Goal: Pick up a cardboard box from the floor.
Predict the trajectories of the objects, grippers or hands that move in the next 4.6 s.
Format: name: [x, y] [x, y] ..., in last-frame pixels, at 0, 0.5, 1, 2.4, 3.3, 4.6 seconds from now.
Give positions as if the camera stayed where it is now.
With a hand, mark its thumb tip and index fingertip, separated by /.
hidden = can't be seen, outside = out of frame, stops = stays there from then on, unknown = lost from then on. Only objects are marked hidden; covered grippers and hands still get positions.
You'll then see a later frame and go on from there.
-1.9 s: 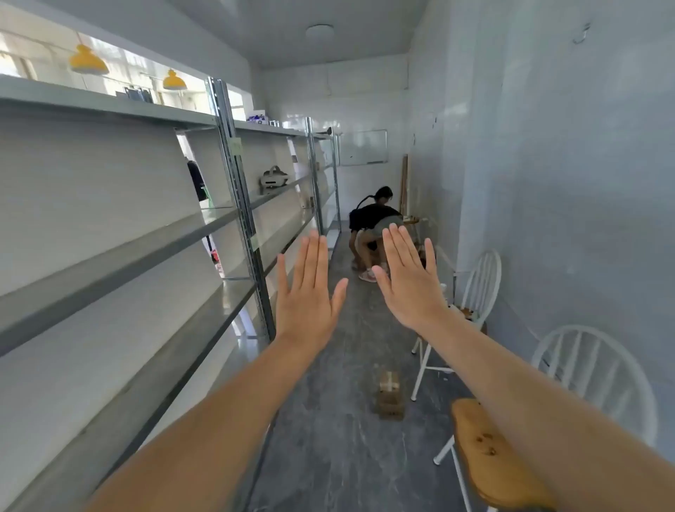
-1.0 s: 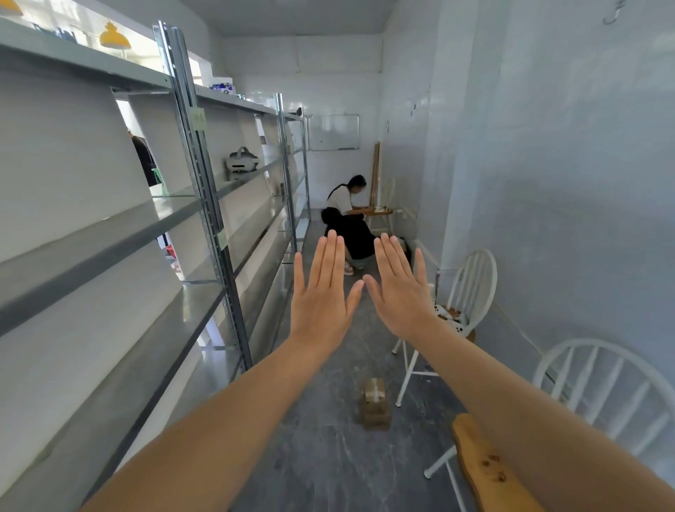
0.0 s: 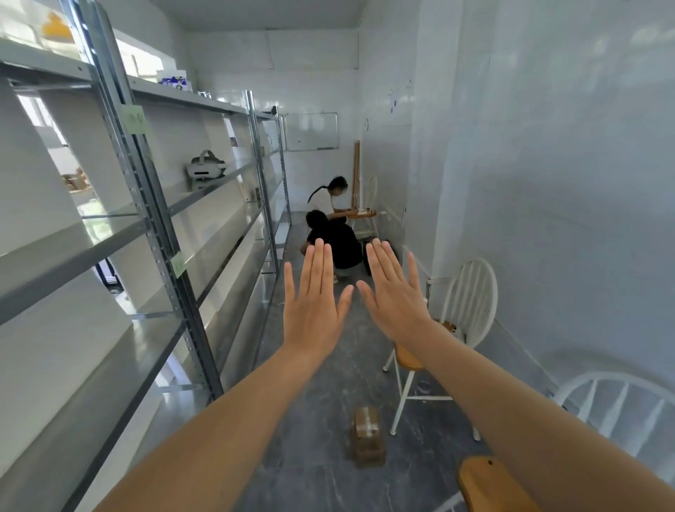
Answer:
left hand: [347, 285]/[322, 249] [391, 268]/[370, 236] [399, 252]/[378, 225] [337, 258]/[325, 238] [369, 264]/[356, 252] [357, 407]/[348, 404]
right hand: [362, 279]/[373, 244] [400, 264]/[406, 236] [408, 250]/[414, 226] [340, 257]/[346, 239] [373, 264]/[376, 253] [373, 395]/[377, 387]

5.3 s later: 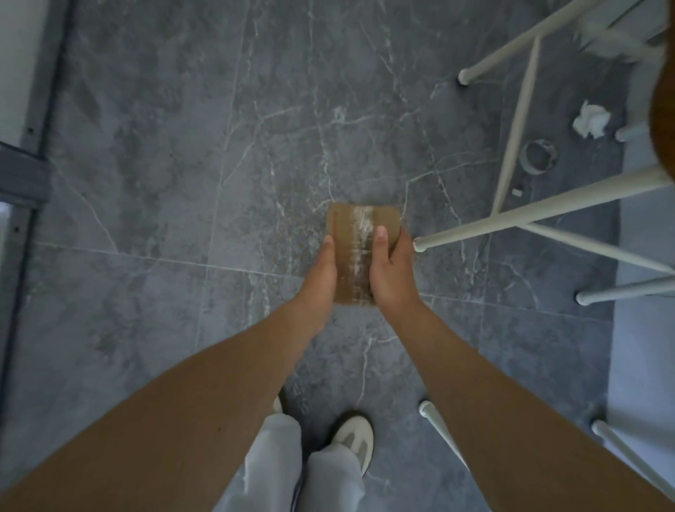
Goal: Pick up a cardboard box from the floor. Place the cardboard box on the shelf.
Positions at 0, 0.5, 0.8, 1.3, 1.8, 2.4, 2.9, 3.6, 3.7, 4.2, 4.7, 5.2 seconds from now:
small taped cardboard box with green note: [361, 253] [275, 89] hidden hidden hidden hidden hidden hidden hidden hidden hidden hidden
left hand: [327, 238]/[350, 247] [153, 53]/[263, 97] unknown
right hand: [379, 221]/[392, 225] outside/[332, 14] unknown

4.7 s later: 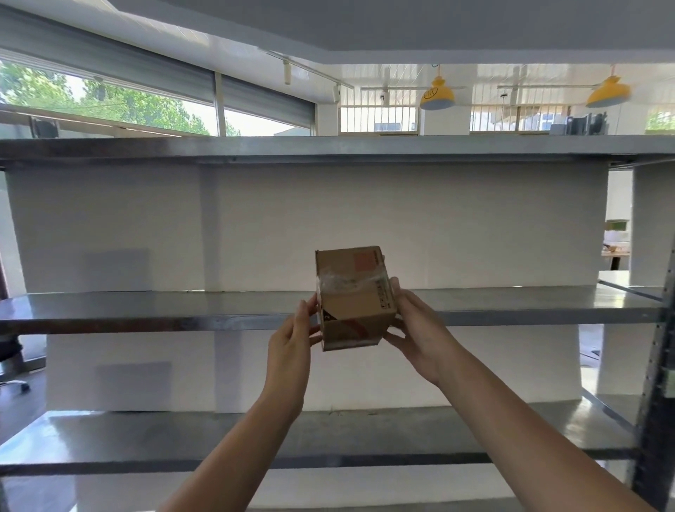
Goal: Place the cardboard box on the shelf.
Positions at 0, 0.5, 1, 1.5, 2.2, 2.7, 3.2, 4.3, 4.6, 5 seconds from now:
small taped cardboard box with green note: [354, 298] [356, 318] [352, 293] [345, 303] [342, 305] [336, 313] [340, 317] [344, 305] [371, 297] [388, 306]
left hand: [302, 302]/[323, 297] [312, 308]/[327, 303] [314, 298]/[326, 300] [328, 324]/[317, 321] [301, 329]/[305, 309] [330, 370]/[301, 312] [314, 368]/[299, 320] [291, 323]/[292, 301] [322, 319]/[319, 295] [350, 328]/[340, 303]
right hand: [393, 278]/[372, 294] [382, 300]/[377, 308] [385, 293]/[373, 276] [376, 321]/[369, 290] [368, 315]/[374, 285] [373, 305]/[369, 290] [375, 321]/[387, 271] [391, 305]/[384, 291] [417, 294]/[403, 276] [428, 295]/[405, 286]

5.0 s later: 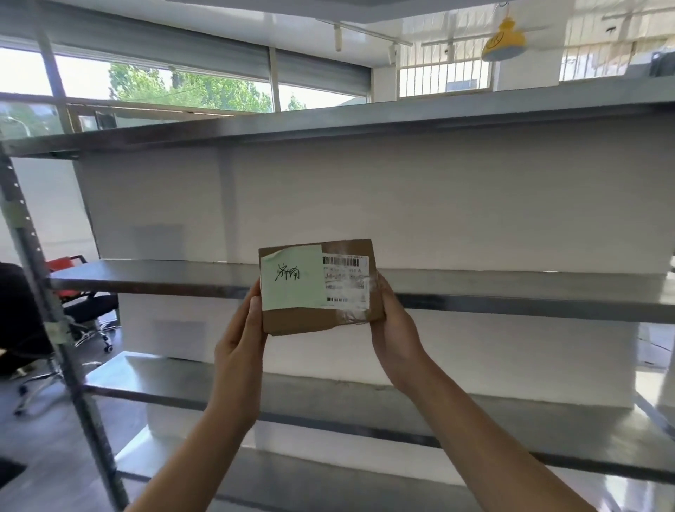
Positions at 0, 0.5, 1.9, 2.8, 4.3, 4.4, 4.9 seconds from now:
small taped cardboard box with green note: [320, 287] [232, 348] outside outside outside outside outside
left hand: [259, 306]/[269, 281] [153, 380]/[167, 352] outside outside outside outside outside
right hand: [371, 278]/[351, 267] [290, 325]/[271, 313] outside outside outside outside outside

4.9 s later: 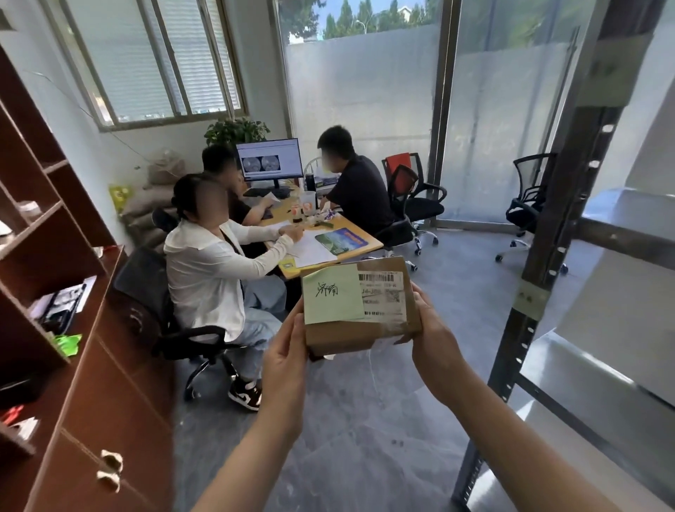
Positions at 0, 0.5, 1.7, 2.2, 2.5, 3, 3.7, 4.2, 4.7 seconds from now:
small taped cardboard box with green note: [360, 306] [384, 265] [494, 262] [511, 312] [503, 333] [518, 349] [557, 371] [622, 369] [629, 392]
left hand: [303, 315]/[311, 297] [341, 266]/[344, 254] [448, 248]/[462, 243] [468, 291]/[483, 284] [466, 316]/[478, 306] [481, 329]/[493, 323] [511, 344]/[521, 335] [571, 337]/[583, 334] [579, 362]/[589, 363]
right hand: [413, 299]/[393, 282] [428, 263]/[412, 251] [549, 270]/[538, 263] [557, 334]/[556, 323] [543, 356]/[544, 339] [560, 374]/[561, 354] [605, 407]/[603, 378] outside/[670, 390] outside

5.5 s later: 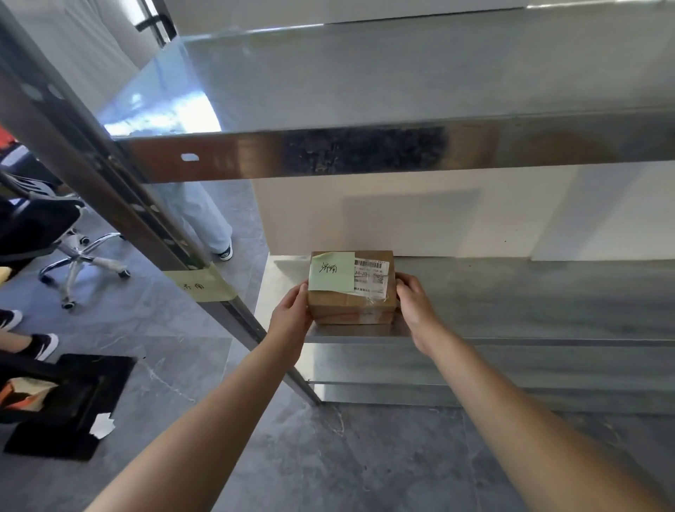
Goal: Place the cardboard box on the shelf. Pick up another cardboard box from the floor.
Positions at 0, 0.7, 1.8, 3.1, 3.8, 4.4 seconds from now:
left hand: [308, 287]/[316, 284] [291, 270]/[294, 260] outside unknown
right hand: [393, 280]/[388, 277] [404, 279]/[407, 270] unknown

